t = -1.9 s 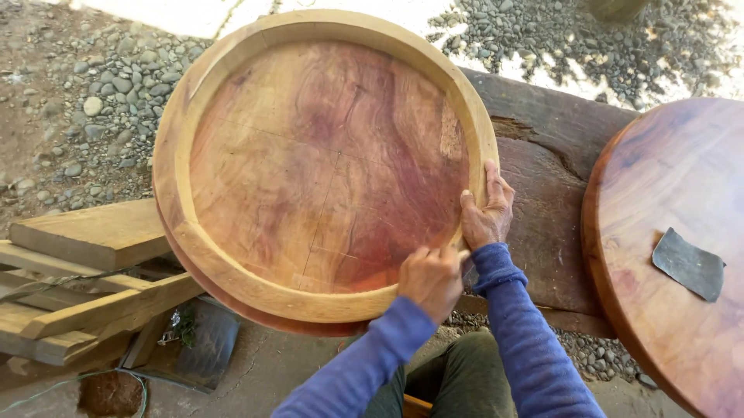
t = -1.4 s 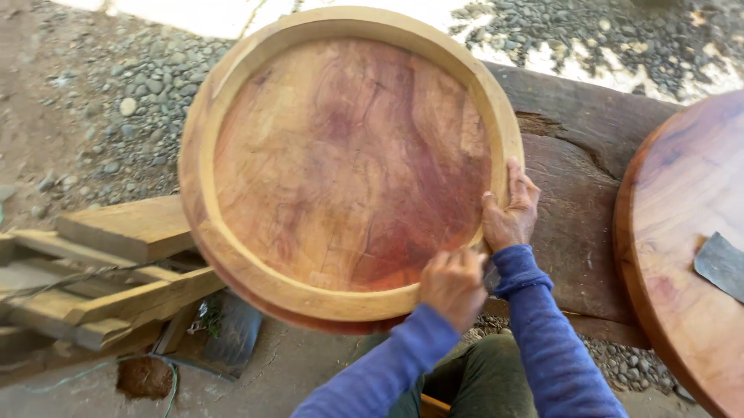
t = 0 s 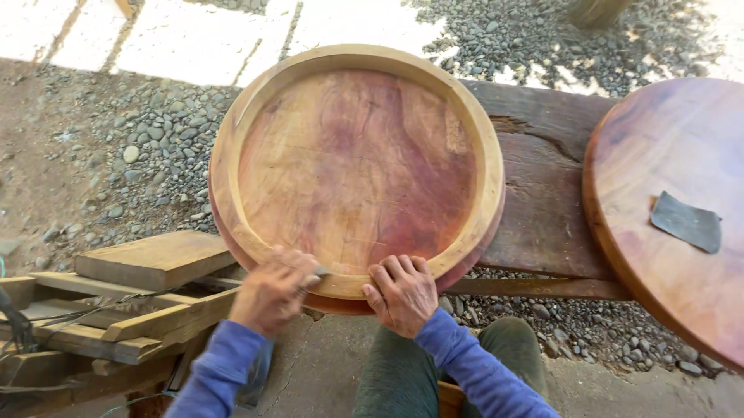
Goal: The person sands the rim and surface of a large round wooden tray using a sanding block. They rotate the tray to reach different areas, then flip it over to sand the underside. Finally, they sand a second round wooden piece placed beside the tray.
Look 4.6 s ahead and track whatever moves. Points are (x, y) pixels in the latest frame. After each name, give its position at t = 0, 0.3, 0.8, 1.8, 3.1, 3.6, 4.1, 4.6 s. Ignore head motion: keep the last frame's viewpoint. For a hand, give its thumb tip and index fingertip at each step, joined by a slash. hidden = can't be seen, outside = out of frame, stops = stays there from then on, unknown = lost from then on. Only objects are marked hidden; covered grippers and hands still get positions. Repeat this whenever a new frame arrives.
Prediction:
round reddish wooden tray with pale rim: (357, 178) (354, 177) (365, 178) (389, 175) (377, 164) (392, 168) (398, 167) (399, 170)
small dark sandpaper pad: (317, 273) hidden hidden hidden hidden hidden (407, 269) (419, 257)
left hand: (310, 278)/(309, 259) (374, 277)/(365, 280) (371, 285)/(375, 281) (431, 257)/(423, 261) (461, 254)/(457, 249) (455, 281)/(455, 258) (401, 280)/(397, 256) (416, 270)/(416, 250)
right hand: (370, 282)/(377, 269) (429, 257)/(432, 253) (437, 245)/(446, 248) (474, 198)/(483, 199) (450, 207)/(462, 219) (456, 209)/(464, 219) (455, 207)/(465, 219) (472, 264)/(493, 229)

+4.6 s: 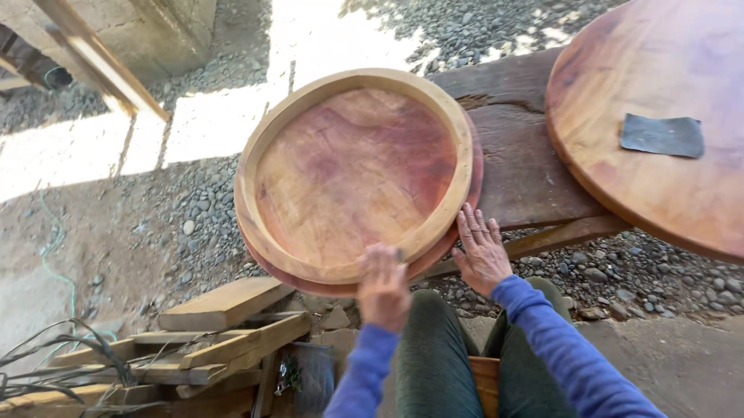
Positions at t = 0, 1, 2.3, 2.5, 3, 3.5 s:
round reddish wooden tray with pale rim: (358, 182) (344, 183) (361, 186) (365, 189) (411, 184) (400, 178)
small dark sandpaper pad: (398, 254) (361, 265) hidden hidden hidden hidden
left hand: (398, 267)/(394, 249) (368, 277)/(366, 258) (324, 254)/(320, 260) (347, 256)/(342, 263) (366, 268)/(370, 265) (414, 267)/(417, 264)
right hand: (454, 249)/(462, 211) (467, 254)/(463, 214) (342, 265)/(354, 265) (369, 262)/(380, 262) (450, 235)/(453, 231) (447, 230)/(451, 228)

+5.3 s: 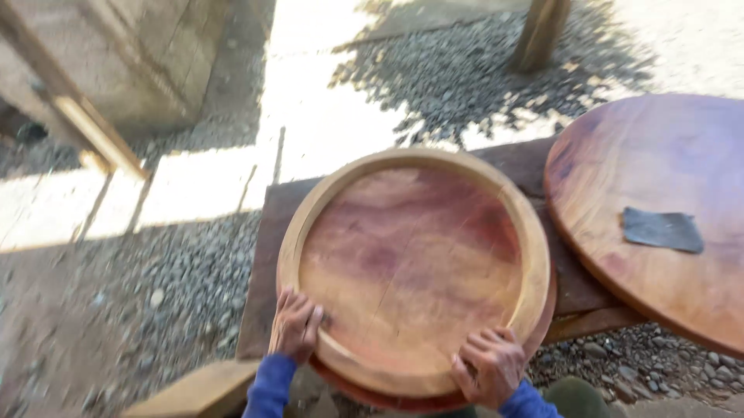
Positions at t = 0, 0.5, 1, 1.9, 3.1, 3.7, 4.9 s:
round reddish wooden tray with pale rim: (416, 279) (395, 287) (377, 294) (368, 241) (376, 238) (383, 247) (396, 273)
small dark sandpaper pad: (323, 319) hidden hidden (442, 317) hidden hidden hidden

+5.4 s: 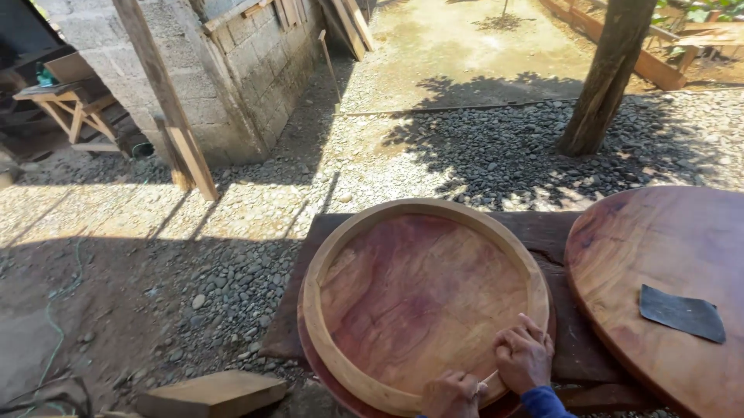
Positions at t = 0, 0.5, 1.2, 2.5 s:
round reddish wooden tray with pale rim: (425, 313) (420, 319) (404, 280) (406, 288)
left hand: (470, 396)/(464, 391) (464, 388)/(460, 386) (428, 376)/(427, 376) (385, 371)/(384, 370)
right hand: (503, 345)/(498, 346) (500, 343)/(494, 344) (493, 325)/(484, 325) (465, 349)/(466, 348)

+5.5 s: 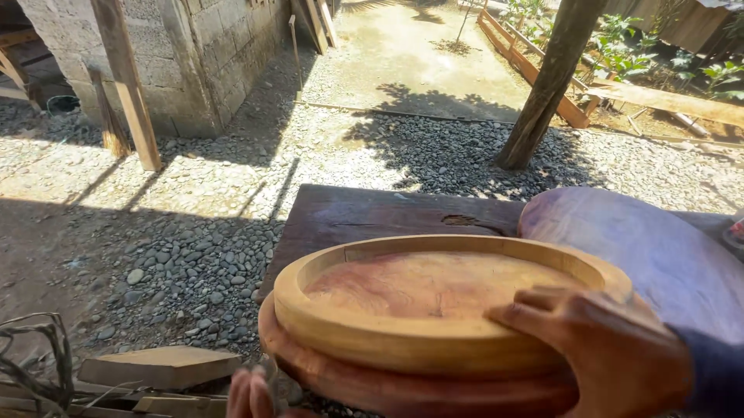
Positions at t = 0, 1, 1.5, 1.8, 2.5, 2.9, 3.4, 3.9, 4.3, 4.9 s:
round reddish wooden tray with pale rim: (448, 319) (442, 47) (426, 171) (402, 162) (374, 181) (375, 163) (385, 166) (430, 178) (416, 191) (416, 191)
small dark sandpaper pad: hidden hidden hidden hidden hidden (258, 180) (303, 165) (400, 249) (402, 258) (406, 272)
left hand: (281, 393)/(261, 375) (199, 155)/(220, 166) unknown
right hand: (545, 398)/(490, 311) (617, 80)/(619, 61) (543, 191)/(552, 190) (494, 169)/(499, 178) (465, 201)/(468, 219) (437, 181)/(459, 169) (370, 197)/(369, 171) (451, 253)/(449, 222) (441, 272)/(444, 244) (506, 245)/(516, 223)

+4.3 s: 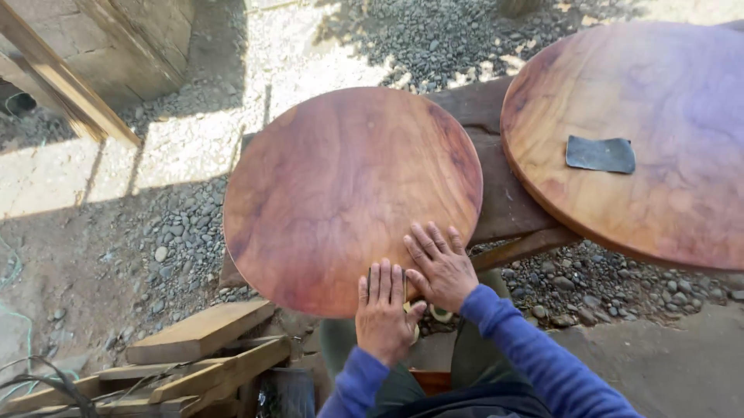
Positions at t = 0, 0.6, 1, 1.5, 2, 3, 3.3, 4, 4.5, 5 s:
small dark sandpaper pad: (359, 264) (365, 281) (375, 261) (387, 237) (372, 241) (372, 241) (372, 241) (420, 249) (423, 259) hidden
larger gray sandpaper sheet with yellow backing: (600, 154) (600, 154) (596, 147) (516, 195) (414, 268) (386, 313) (440, 263) (452, 254) (432, 273) (421, 265)
left hand: (415, 291)/(394, 257) (402, 304)/(375, 263) (448, 289)/(453, 264) (393, 224)/(384, 229) (395, 260)/(385, 248) (326, 324)/(345, 325) (361, 245)/(351, 245) (416, 243)/(409, 248) (428, 256)/(418, 260) (393, 287)/(351, 258)
right hand: (411, 266)/(411, 231) (484, 221)/(495, 190) (595, 152)/(624, 140) (527, 184)/(522, 178) (412, 252)/(418, 252) (424, 257)/(413, 259) (477, 232)/(471, 229) (475, 245)/(461, 225) (456, 258)/(452, 248) (454, 259)/(452, 250)

